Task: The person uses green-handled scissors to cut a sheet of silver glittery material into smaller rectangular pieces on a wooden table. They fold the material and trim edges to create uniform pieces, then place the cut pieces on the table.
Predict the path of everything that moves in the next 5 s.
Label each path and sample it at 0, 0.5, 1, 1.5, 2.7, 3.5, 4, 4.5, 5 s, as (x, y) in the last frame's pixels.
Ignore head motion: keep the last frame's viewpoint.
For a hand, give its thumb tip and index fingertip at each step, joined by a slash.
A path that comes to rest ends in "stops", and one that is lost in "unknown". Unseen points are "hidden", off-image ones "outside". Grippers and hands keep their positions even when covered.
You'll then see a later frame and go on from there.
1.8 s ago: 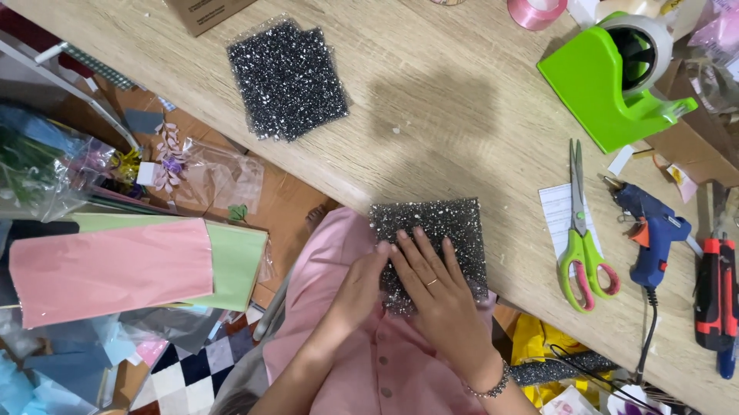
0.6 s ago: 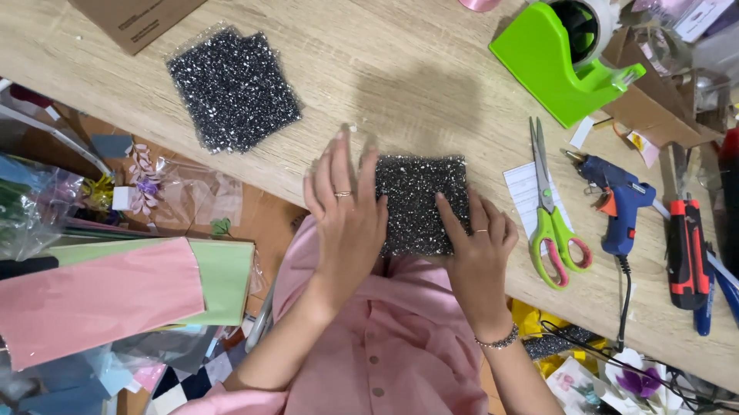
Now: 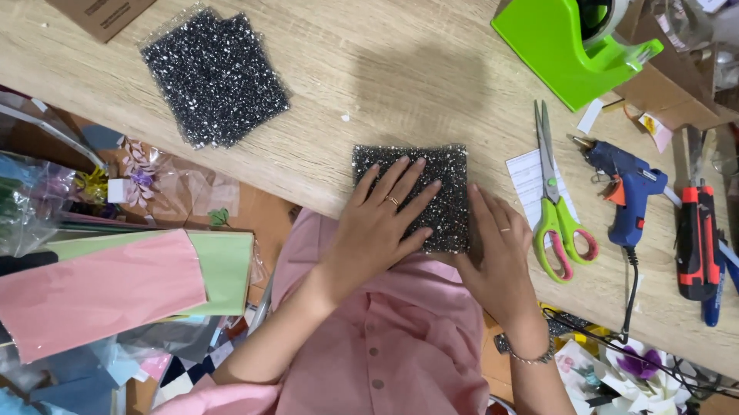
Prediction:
stack of black-silver glitter mesh sheets: (411, 198) (407, 199) (399, 199) (392, 194) (393, 201) (397, 206) (396, 202) (396, 193) (396, 193)
green-handled scissors: (554, 197) (554, 197) (554, 197) (554, 197) (543, 224) (451, 350) (442, 315) (435, 268) (437, 267)
left hand: (434, 230)/(438, 183) (428, 231)/(431, 180) (423, 207)/(423, 191) (408, 203)/(421, 168) (407, 225)/(417, 178) (414, 217)/(412, 166) (418, 223)/(410, 165) (413, 235)/(409, 165) (411, 235)/(410, 162)
right hand: (432, 258)/(472, 189) (424, 240)/(460, 201) (430, 243)/(431, 208) (428, 240)/(418, 206) (547, 287)/(546, 253) (454, 409)/(430, 369) (462, 356)/(415, 339) (475, 312)/(416, 306) (477, 309)/(419, 292)

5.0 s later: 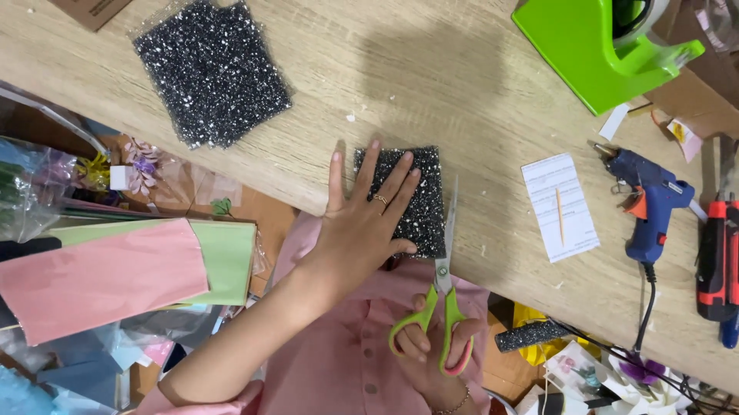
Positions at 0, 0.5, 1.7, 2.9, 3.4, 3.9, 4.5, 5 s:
stack of black-silver glitter mesh sheets: (402, 203) (400, 201) (400, 201) (394, 200) (394, 197) (392, 193) (388, 189) (397, 200)
green-handled scissors: (442, 279) (441, 261) (438, 246) (427, 222) (427, 217) (430, 208) (431, 197) (478, 192)
right hand: (481, 324)/(422, 304) (420, 291)/(410, 300) (456, 281)/(424, 256) (436, 253)/(420, 232) (440, 246)/(419, 222) (438, 240)/(421, 225) (448, 225)/(428, 211) (461, 238)/(480, 216)

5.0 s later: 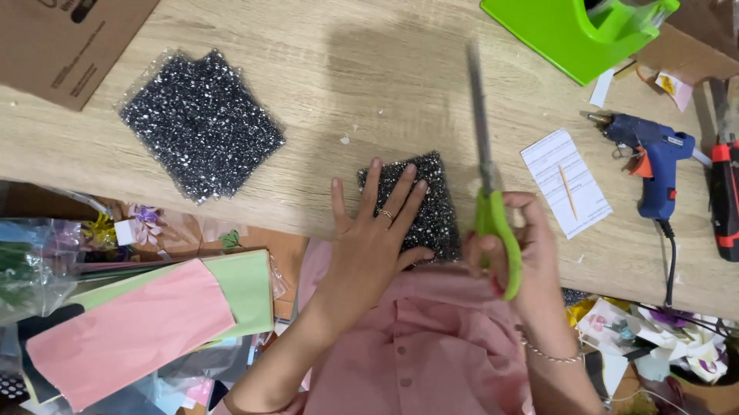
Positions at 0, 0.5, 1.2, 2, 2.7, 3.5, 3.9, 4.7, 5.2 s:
stack of black-silver glitter mesh sheets: (409, 210) (408, 217) (406, 219) (407, 216) (424, 197) (395, 138) (393, 142) (400, 125) (400, 125)
green-handled scissors: (488, 190) (553, 182) stops
single sheer glitter mesh piece: hidden hidden hidden hidden hidden (429, 155) (466, 135) (457, 146) (470, 186)
left hand: (432, 254)/(424, 184) (418, 236)/(410, 176) (404, 251)/(393, 207) (385, 259)/(374, 258) (400, 241)/(389, 212) (382, 189)/(349, 139) (426, 191)/(386, 137) (450, 164)/(458, 171) (453, 173)/(472, 154)
right hand: (481, 239)/(494, 212) (568, 227)/(588, 198) (448, 260)/(448, 229) (430, 244)/(429, 218) (453, 215)/(464, 199) (441, 155)/(447, 152) (489, 148)/(466, 141) (479, 183)/(459, 135) (490, 166)/(484, 164)

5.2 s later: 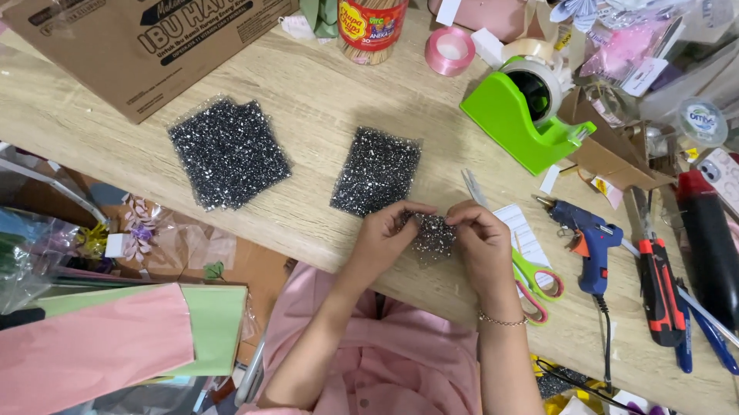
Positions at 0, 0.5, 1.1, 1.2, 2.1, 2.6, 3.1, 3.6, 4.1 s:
single sheer glitter mesh piece: (434, 236) (421, 232) (413, 235) (411, 238) (423, 254) (416, 233) (408, 225) (399, 218) (414, 233)
blue hot glue gun: (590, 235) (590, 235) (590, 235) (590, 235) (594, 235) (614, 239) (590, 237) (553, 172) (537, 252)
left hand: (420, 222)/(436, 209) (428, 225)/(430, 213) (422, 226)/(413, 192) (419, 226)/(400, 178) (435, 255)/(438, 246) (427, 235)/(425, 224) (423, 219)/(418, 213) (413, 214)/(410, 208) (426, 236)/(420, 218)
right hand: (453, 224)/(448, 221) (438, 225)/(443, 216) (437, 229)/(433, 221) (435, 229)/(430, 221) (579, 260)/(607, 261) (609, 272)/(607, 268) (587, 269)/(588, 259) (559, 221)/(550, 185) (524, 277)/(513, 266)

